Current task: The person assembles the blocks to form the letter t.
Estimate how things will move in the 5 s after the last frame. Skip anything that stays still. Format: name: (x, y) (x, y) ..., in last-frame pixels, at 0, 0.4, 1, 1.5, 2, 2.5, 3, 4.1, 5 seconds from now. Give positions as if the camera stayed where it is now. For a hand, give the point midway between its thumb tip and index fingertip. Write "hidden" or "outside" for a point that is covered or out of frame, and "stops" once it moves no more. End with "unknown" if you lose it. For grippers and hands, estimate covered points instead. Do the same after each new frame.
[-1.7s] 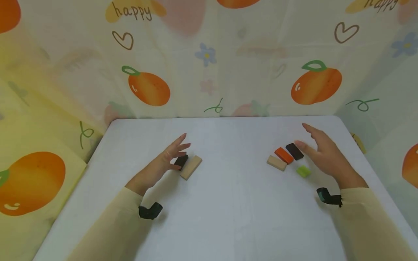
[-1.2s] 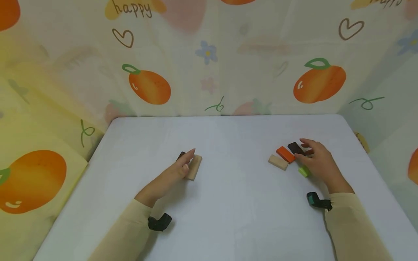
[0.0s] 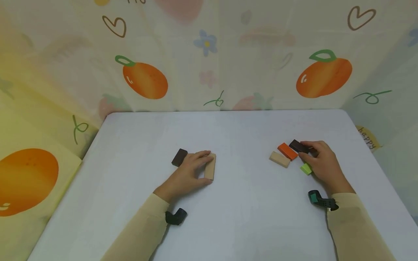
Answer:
long light wooden block: (210, 167) (215, 173) (227, 181) stops
dark brown block: (299, 147) (299, 147) (300, 147) (299, 145) (269, 149) (246, 155) (240, 159) (237, 161) (237, 162)
left hand: (208, 169) (214, 174) (226, 183) (227, 184) (228, 186) (229, 186) stops
right hand: (296, 148) (296, 147) (296, 147) (296, 144) (266, 150) (242, 155) (235, 159) stops

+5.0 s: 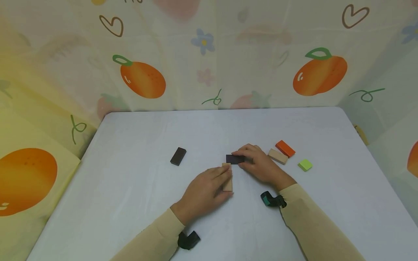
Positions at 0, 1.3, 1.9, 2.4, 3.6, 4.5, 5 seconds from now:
dark brown block: (178, 157) (178, 157) (178, 157) (178, 154) (190, 156) (207, 157) (216, 158)
left hand: (228, 180) (176, 141) (168, 140) (178, 150) (189, 155) (206, 157) (215, 158)

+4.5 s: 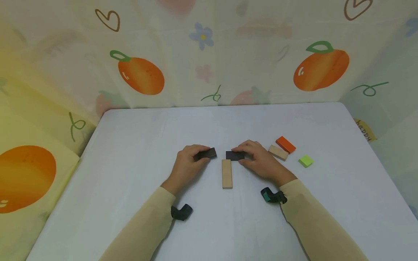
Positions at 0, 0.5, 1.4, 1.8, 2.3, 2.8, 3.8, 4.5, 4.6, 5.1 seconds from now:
dark brown block: (206, 154) (215, 154) stops
left hand: (205, 154) (214, 155) (216, 155) (221, 161) (227, 168) (226, 167) unknown
right hand: (232, 156) (231, 156) (232, 156) (233, 153) (234, 152) (234, 148) (268, 133) (267, 146) (265, 150) (265, 157)

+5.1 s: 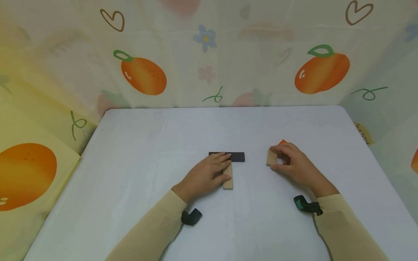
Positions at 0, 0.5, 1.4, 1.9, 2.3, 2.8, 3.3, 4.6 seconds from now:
short light wooden block: (272, 157) (271, 157) (261, 145) (250, 141) (239, 141) (232, 142) (227, 143) (226, 144)
right hand: (266, 158) (267, 158) (258, 146) (244, 141) (235, 140) (229, 138) (224, 140) (223, 140)

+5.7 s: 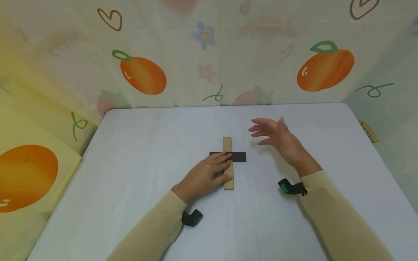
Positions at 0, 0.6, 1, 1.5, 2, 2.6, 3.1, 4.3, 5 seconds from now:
lime green square block: (308, 163) (308, 163) (308, 163) (308, 163) (309, 161) (308, 161) (302, 162) (258, 189) (239, 198)
right hand: (259, 120) (294, 134) (311, 138) (304, 156) (303, 159) (303, 160) (295, 162) (252, 189) (232, 200)

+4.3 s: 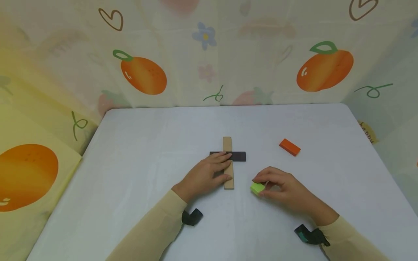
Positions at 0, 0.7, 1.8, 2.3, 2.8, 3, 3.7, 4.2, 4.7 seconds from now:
lime green square block: (258, 188) (239, 198) (234, 196) stops
right hand: (252, 188) (232, 199) (234, 196) (233, 195) (232, 193) (233, 184) (256, 146) (297, 132) (294, 135)

